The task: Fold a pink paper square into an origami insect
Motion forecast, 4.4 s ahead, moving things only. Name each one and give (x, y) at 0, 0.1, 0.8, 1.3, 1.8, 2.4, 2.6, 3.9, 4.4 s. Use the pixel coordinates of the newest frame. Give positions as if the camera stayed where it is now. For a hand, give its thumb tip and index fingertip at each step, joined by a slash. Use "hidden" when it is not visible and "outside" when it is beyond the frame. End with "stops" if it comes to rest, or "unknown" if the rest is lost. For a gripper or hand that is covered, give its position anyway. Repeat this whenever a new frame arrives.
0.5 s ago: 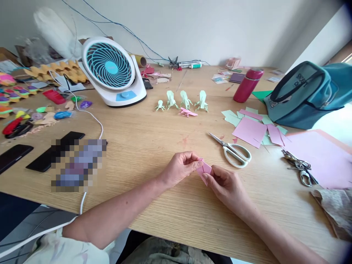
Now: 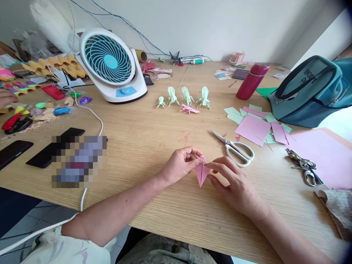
folded pink origami paper: (201, 172) (201, 172) (201, 175) (202, 182) (204, 189) (201, 190) (201, 188) (200, 182) (201, 184)
left hand: (210, 161)/(202, 161) (210, 161)/(201, 159) (200, 164)/(206, 169) (199, 182)/(206, 179) (205, 193)/(206, 184) (202, 201)/(207, 186) (200, 200)/(206, 187) stops
right hand: (213, 175)/(204, 167) (211, 176)/(204, 169) (212, 177)/(202, 176) (209, 180)/(204, 181) (211, 187)/(205, 188) (210, 191)/(206, 196) (209, 186)/(207, 190) (206, 178)/(203, 174) (211, 177)/(206, 174)

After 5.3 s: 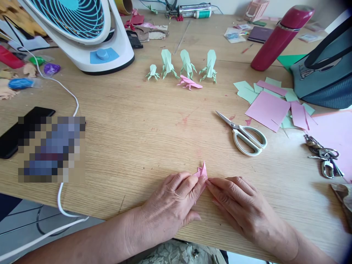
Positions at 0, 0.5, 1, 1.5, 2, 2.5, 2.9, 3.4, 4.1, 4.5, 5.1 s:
folded pink origami paper: (202, 174) (202, 174) (202, 177) (201, 179) (201, 179) (201, 180) (201, 180) (202, 182) (202, 181) (202, 182) (201, 186)
left hand: (196, 216)/(209, 177) (198, 218)/(209, 176) (195, 216)/(209, 180) (197, 217)/(205, 181) (196, 216)/(205, 181) (196, 216)/(207, 181) (198, 215)/(208, 182) (197, 212)/(208, 183) (197, 214)/(202, 187) (198, 211)/(206, 185) (200, 196)/(206, 185)
right hand: (221, 202)/(204, 188) (219, 203)/(204, 188) (217, 199)/(203, 184) (211, 192)/(204, 178) (209, 190)/(203, 169) (209, 182)/(201, 169) (210, 185)/(198, 172) (210, 172)/(205, 170) (213, 180)/(201, 172) (215, 185)/(201, 174) (209, 189)/(200, 174)

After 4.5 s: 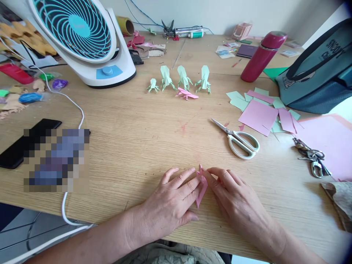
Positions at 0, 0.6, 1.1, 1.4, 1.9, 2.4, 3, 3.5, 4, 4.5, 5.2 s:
left hand: (199, 215)/(205, 188) (200, 199)/(205, 188) (201, 181)/(202, 186) (197, 175)/(201, 175) (196, 180)/(203, 178) (186, 192)/(204, 180) (185, 199)/(202, 179) (188, 208)/(202, 178) (196, 224)/(205, 184) (192, 222)/(203, 183) (201, 229)/(212, 184)
right hand: (214, 188)/(200, 177) (209, 192)/(200, 177) (209, 195)/(203, 196) (210, 196)/(202, 195) (211, 196)/(198, 190) (213, 199)/(197, 188) (215, 199)/(200, 187) (215, 203)/(200, 188) (214, 205)/(204, 186) (205, 212)/(200, 188) (207, 209)/(199, 188)

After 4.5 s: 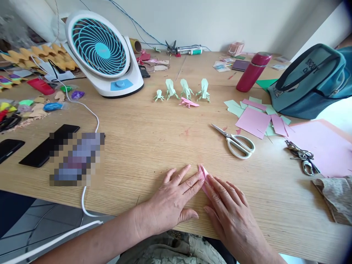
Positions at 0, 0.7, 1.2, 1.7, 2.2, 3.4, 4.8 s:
folded pink origami paper: (205, 178) (204, 175) (206, 182) (206, 182) (203, 180) (203, 184) (201, 190)
left hand: (196, 216)/(206, 179) (205, 219)/(213, 179) (205, 214)/(211, 178) (204, 211)/(210, 175) (205, 213)/(210, 176) (195, 212)/(207, 175) (201, 188)/(215, 175)
right hand: (208, 205)/(203, 184) (210, 202)/(202, 184) (209, 201)/(202, 186) (209, 204)/(203, 186) (210, 201)/(202, 185) (212, 201)/(204, 187) (218, 190)/(209, 179)

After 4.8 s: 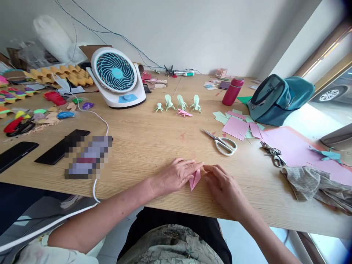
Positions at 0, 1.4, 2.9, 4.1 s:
folded pink origami paper: (195, 178) (210, 140) (202, 149) (201, 161)
left hand: (194, 177)/(205, 165) (213, 141)/(214, 136) (206, 149)/(202, 146) (199, 165)/(201, 165)
right hand: (208, 177)/(201, 169) (216, 132)/(218, 138) (205, 145)/(206, 145) (206, 166)/(203, 169)

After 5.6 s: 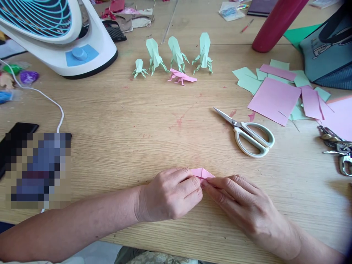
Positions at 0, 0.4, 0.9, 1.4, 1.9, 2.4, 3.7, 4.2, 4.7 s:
folded pink origami paper: (201, 175) (202, 175) (201, 175) (204, 174) (205, 176) (208, 177) (211, 178) (214, 179) (214, 179)
left hand: (202, 190)/(200, 191) (200, 189)/(199, 192) (199, 188)/(201, 189) (201, 180)/(207, 179) (200, 180)/(208, 179) (206, 180)/(209, 181) (205, 181)/(212, 187) (210, 181)/(212, 185) (212, 181)/(210, 182)
right hand: (223, 200)/(204, 188) (216, 194)/(209, 197) (213, 193)/(207, 193) (210, 186)/(212, 195) (217, 188)/(213, 196) (222, 190)/(216, 197) (220, 185)/(213, 188) (224, 187)/(212, 191) (224, 187)/(217, 188)

